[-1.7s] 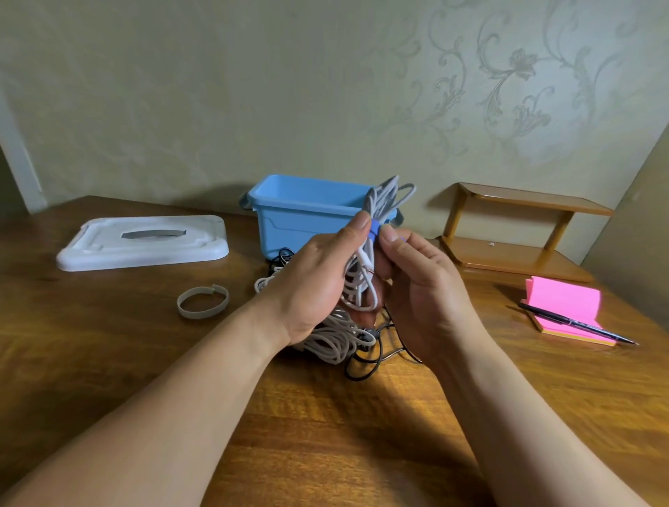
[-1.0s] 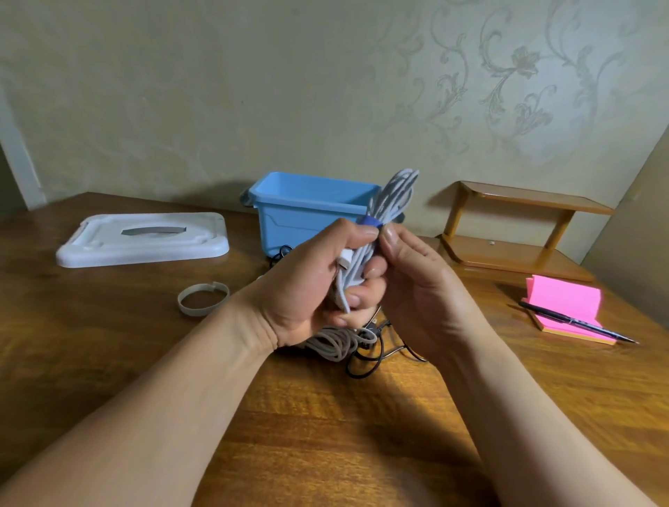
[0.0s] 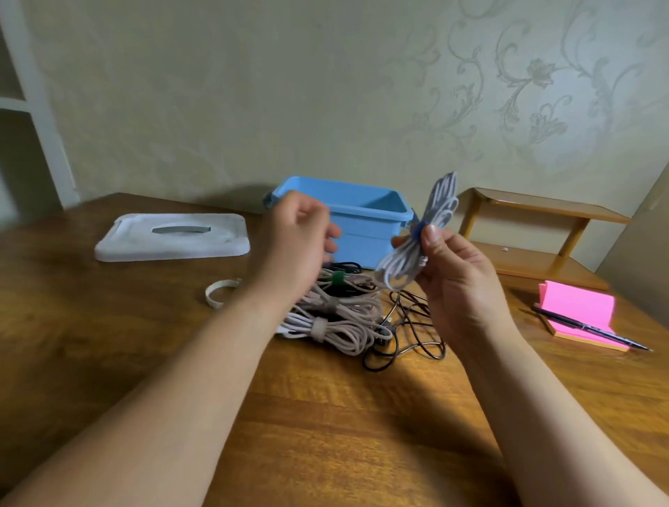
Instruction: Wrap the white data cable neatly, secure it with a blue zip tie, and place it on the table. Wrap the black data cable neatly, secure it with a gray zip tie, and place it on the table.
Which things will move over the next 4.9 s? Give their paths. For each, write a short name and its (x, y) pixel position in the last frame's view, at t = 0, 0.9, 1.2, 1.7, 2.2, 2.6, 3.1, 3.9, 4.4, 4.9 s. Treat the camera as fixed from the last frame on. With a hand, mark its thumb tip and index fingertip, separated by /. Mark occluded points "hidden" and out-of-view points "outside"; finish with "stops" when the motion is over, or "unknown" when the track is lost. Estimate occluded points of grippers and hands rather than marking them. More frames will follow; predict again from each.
white cable with blue tie: (420, 231) (305, 276) (329, 338) hidden hidden hidden hidden hidden hidden hidden
black data cable: (408, 329) (408, 329) (435, 343) (552, 452) (591, 439) (615, 416) (577, 399) (643, 434) outside (531, 357)
left hand: (317, 216)/(327, 216) (324, 265)/(324, 230) (341, 266)/(342, 236) (429, 350)/(441, 350) (467, 328)/(454, 314) (475, 272)/(475, 296) (422, 258)/(434, 290) (442, 223)/(417, 259) (532, 220)/(473, 247) (421, 185)/(436, 200)
right hand: (427, 236)/(413, 239) (437, 267)/(424, 261) (428, 348)/(435, 355) (438, 365)/(438, 356) (489, 311)/(495, 304) (454, 318)/(458, 306) (491, 256)/(477, 281) (501, 250)/(470, 265) (479, 256)/(453, 255) (431, 338)/(421, 338)

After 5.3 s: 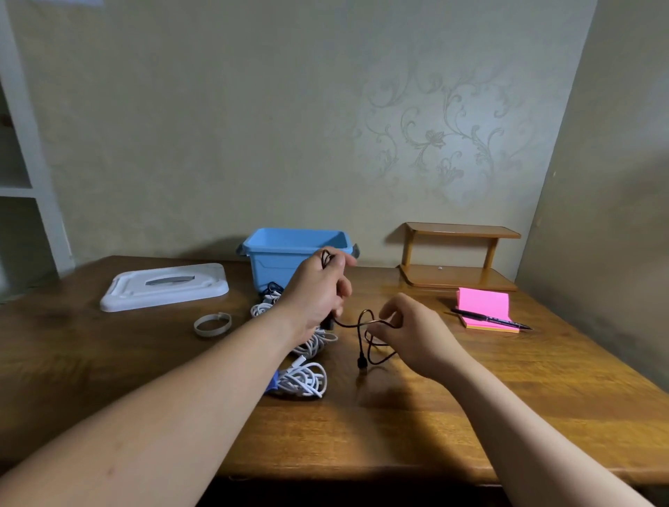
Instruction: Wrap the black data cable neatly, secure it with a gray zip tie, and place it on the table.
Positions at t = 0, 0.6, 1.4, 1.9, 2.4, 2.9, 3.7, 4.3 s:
black data cable: (343, 319) (373, 302) (314, 285) (358, 302) (363, 301) (306, 282) (359, 302) (336, 290)
left hand: (337, 257)/(352, 267) (387, 282)/(379, 298) (329, 238)/(324, 252) (372, 311)/(364, 321) (387, 302)/(381, 308) (325, 253)/(327, 264) (391, 308)/(384, 320) (366, 301)/(348, 302)
right hand: (369, 324)/(381, 319) (392, 294)/(387, 304) (366, 338)/(371, 342) (372, 309)/(374, 309) (380, 288)/(379, 289) (373, 326)/(374, 340) (385, 281)/(377, 286) (365, 317)/(365, 318)

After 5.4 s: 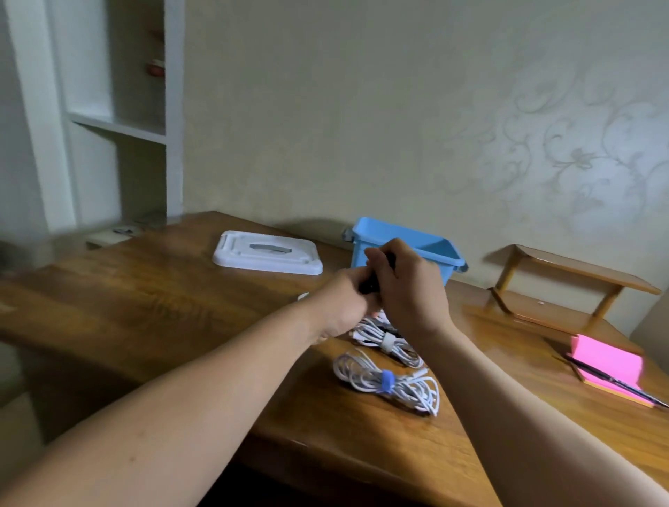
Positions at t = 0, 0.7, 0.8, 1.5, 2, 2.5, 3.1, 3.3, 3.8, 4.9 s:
black data cable: (372, 280) (277, 261) (307, 258) (437, 264) (429, 264) (432, 272) (441, 275) (438, 277) (437, 264) (444, 275)
gray cable tie: (303, 297) (323, 257) (349, 245) (420, 265) (423, 270) (423, 276) (431, 276) (428, 277) (426, 268) (434, 275)
left hand: (389, 302)/(393, 294) (287, 258)/(298, 270) (320, 252)/(332, 267) (434, 274)/(440, 289) (423, 258)/(433, 268) (427, 261)/(439, 262) (442, 289)/(445, 270) (438, 287)/(440, 275) (436, 267)/(435, 273) (442, 292)/(439, 275)
right hand: (371, 250)/(375, 263) (327, 262)/(324, 266) (356, 255)/(353, 259) (444, 272)/(447, 291) (439, 274)/(440, 288) (441, 285)/(430, 279) (446, 277)/(443, 299) (442, 279)/(439, 298) (444, 275)/(433, 286) (448, 276)/(445, 295)

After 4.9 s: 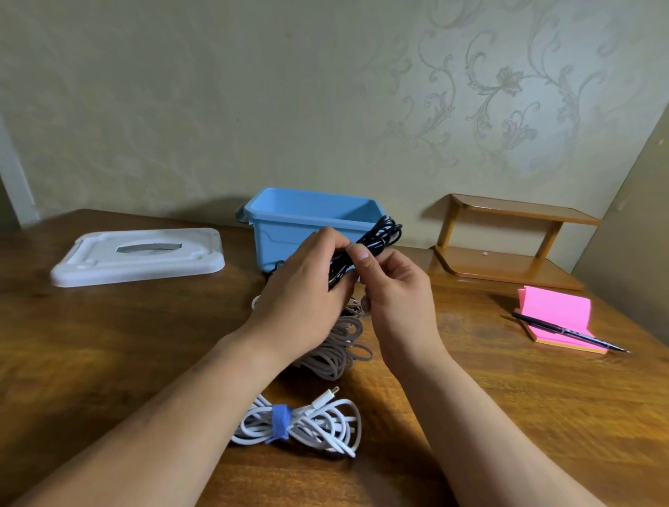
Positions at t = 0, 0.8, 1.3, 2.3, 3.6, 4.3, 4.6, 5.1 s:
white cable with blue tie: (283, 421) (283, 421) (283, 421) (283, 421) (287, 396) (306, 361) (314, 356) (307, 366)
black data cable: (363, 247) (351, 233) (348, 242) (357, 245) (309, 302) (313, 312) (315, 310) (303, 310)
gray cable tie: (352, 249) (343, 241) (346, 242) (352, 242) (305, 304) (304, 306) (301, 305) (297, 306)
bunch of tied cables: (337, 335) (337, 335) (337, 335) (337, 335) (337, 335) (305, 334) (310, 328) (294, 330)
left hand: (355, 273)/(349, 251) (329, 238)/(330, 261) (334, 241)/(343, 275) (337, 232)/(353, 279) (306, 424)/(297, 380) (309, 386)/(308, 286) (320, 388)/(316, 301) (291, 379)/(317, 282)
right hand: (360, 250)/(360, 276) (353, 258)/(348, 272) (352, 260)/(338, 253) (352, 249)/(346, 268) (332, 264)/(341, 288) (307, 291)/(302, 293) (282, 279)/(293, 289) (292, 360)/(298, 301)

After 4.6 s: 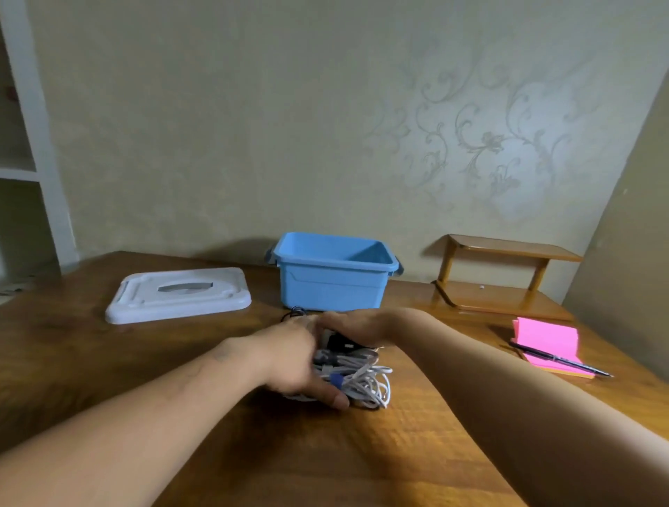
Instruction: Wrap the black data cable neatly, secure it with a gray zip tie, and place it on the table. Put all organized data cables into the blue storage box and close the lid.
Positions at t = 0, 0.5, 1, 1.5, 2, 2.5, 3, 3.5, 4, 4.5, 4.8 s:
white cable with blue tie: (340, 383) (333, 392) (333, 386) (339, 392) (354, 218) (349, 243) (345, 263) (345, 263) (345, 263) hidden hidden
black data cable: (339, 342) (329, 342) (326, 338) (328, 341) (346, 181) (337, 256) (333, 254) (328, 252) (328, 252) hidden hidden
gray cable tie: (326, 338) (323, 338) (322, 335) (325, 339) (344, 179) (334, 255) (331, 254) (328, 252) (328, 252) hidden hidden
bunch of tied cables: (343, 356) (330, 358) (325, 354) (325, 358) (343, 190) (333, 256) (324, 251) (324, 251) (324, 251) hidden hidden
white box lid with gray handle: (182, 293) (182, 293) (182, 293) (182, 293) (182, 293) (182, 293) (182, 293) (182, 293) (170, 261) (338, 239) (336, 248)
left hand: (349, 409)/(338, 333) (323, 401)/(338, 317) (325, 392)/(336, 332) (326, 394)/(324, 352) (343, 225)/(337, 201) (321, 276)/(319, 275) (326, 253)/(322, 248) (183, 230)/(182, 243) (116, 282)/(120, 292) (289, 233)/(290, 246) (280, 240)/(284, 247)
right hand: (310, 314)/(317, 323) (322, 385)/(321, 334) (333, 401)/(325, 357) (334, 399)/(331, 349) (351, 226)/(348, 194) (346, 276)/(342, 272) (333, 259)/(327, 248) (220, 229)/(228, 246) (215, 239)/(229, 236) (394, 240)/(392, 252) (390, 247)/(388, 251)

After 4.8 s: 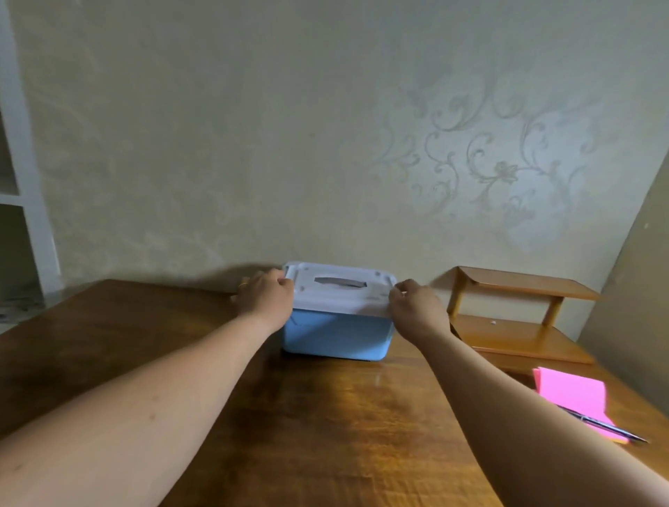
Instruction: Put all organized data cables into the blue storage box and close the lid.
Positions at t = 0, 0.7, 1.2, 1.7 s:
left hand: (279, 279)/(283, 283) (286, 277)/(268, 289) (286, 276)/(271, 287) (298, 270)/(287, 280)
right hand: (399, 289)/(397, 290) (400, 294)/(422, 293) (400, 292)/(411, 276) (401, 292)/(399, 284)

